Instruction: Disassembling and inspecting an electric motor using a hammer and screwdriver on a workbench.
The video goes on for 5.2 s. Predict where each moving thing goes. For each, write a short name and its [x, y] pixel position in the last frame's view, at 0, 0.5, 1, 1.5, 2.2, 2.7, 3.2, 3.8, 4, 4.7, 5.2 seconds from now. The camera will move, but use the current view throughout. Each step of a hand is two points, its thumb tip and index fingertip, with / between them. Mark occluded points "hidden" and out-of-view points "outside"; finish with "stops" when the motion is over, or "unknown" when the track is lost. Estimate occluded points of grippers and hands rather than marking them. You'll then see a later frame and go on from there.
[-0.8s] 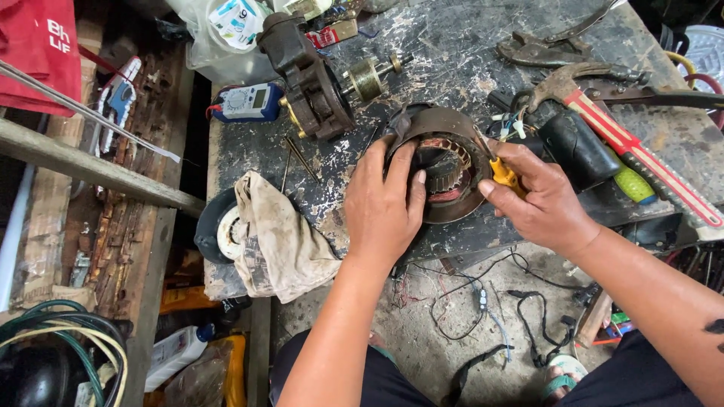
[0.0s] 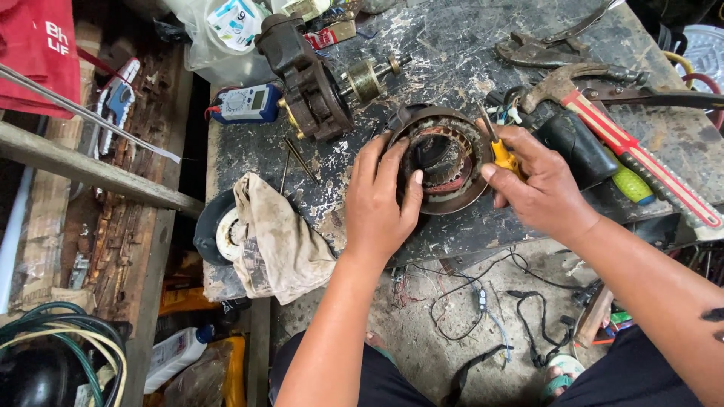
round metal motor stator housing: [438, 161] [441, 157] [437, 154] [439, 153] [435, 160] [434, 159] [435, 158] [434, 159] [434, 159] [438, 155] [443, 130]
yellow-handled screwdriver: [500, 150] [501, 147] [500, 142] [500, 140] [492, 160] [495, 157] [495, 156] [494, 162] [491, 163] [500, 145] [501, 113]
left hand: [416, 171]/[405, 143] [408, 177]/[403, 140] [423, 187]/[376, 118] [405, 171]/[390, 121] [400, 169]/[387, 129] [396, 178]/[390, 123] [392, 161]/[390, 120] [392, 161]/[393, 122] [390, 161]/[393, 121] [397, 156]/[391, 119] [404, 138]/[396, 100]
right hand: [483, 169]/[480, 128] [484, 166]/[482, 123] [485, 163]/[483, 124] [486, 161]/[484, 126] [478, 179]/[482, 149] [480, 178]/[480, 137] [479, 176]/[481, 134] [478, 180]/[481, 142] [475, 180]/[478, 147] [483, 163]/[484, 120] [489, 129]/[480, 102]

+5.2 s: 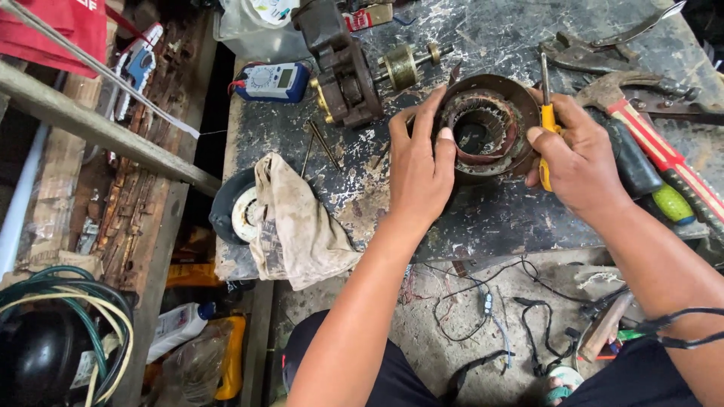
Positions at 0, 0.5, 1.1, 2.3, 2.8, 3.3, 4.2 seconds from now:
yellow-handled screwdriver: [547, 115] [547, 115] [547, 113] [685, 90] [717, 116] [719, 134] [549, 234]
left hand: [444, 132]/[440, 91] [449, 133]/[450, 114] [447, 132]/[450, 114] [443, 137]/[456, 104] [454, 130]/[456, 101] [448, 134]/[454, 105] [531, 216]/[535, 217]
right hand: [532, 131]/[526, 102] [534, 128]/[527, 97] [533, 128]/[527, 104] [665, 101]/[672, 71] [699, 129]/[710, 104] [705, 158]/[722, 117] [568, 246]/[543, 230]

